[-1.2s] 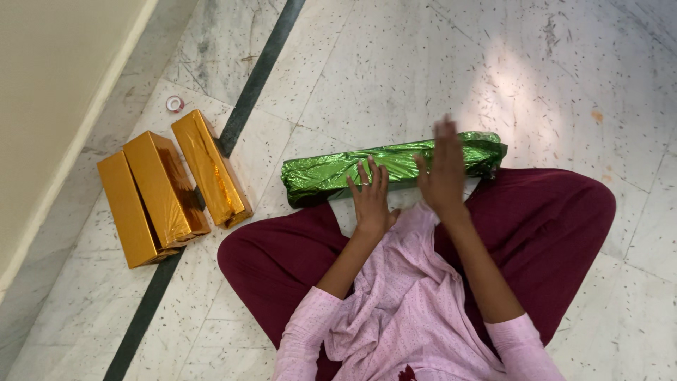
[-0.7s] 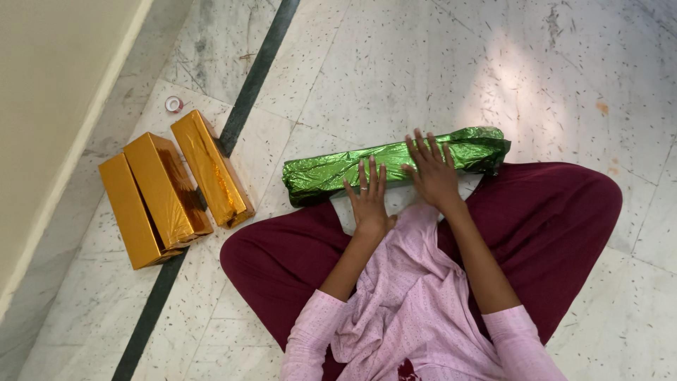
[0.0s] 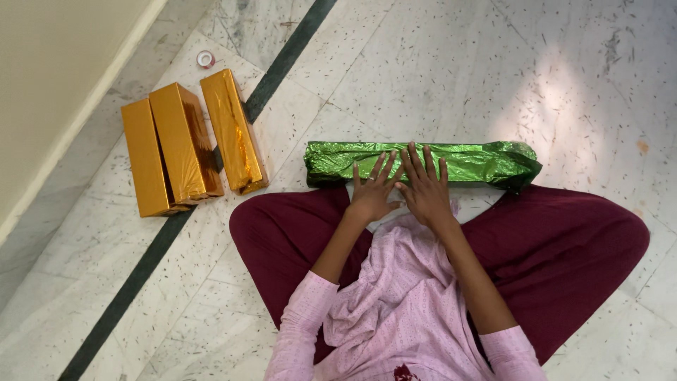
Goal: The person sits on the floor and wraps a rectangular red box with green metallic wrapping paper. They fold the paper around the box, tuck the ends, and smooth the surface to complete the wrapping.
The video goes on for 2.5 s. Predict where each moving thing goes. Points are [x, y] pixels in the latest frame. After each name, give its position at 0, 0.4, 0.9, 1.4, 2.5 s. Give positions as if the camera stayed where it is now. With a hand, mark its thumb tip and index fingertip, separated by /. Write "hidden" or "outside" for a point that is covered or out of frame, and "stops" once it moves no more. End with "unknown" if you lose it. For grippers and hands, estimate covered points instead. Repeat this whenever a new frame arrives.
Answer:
left hand: [405, 206]/[399, 159] [373, 169]/[365, 141] [318, 150]/[296, 141] [305, 157]/[281, 133] [438, 185]/[417, 141]
right hand: [397, 182]/[404, 150] [392, 186]/[404, 151] [392, 190]/[404, 155] [389, 190]/[401, 155] [466, 180]/[498, 149]

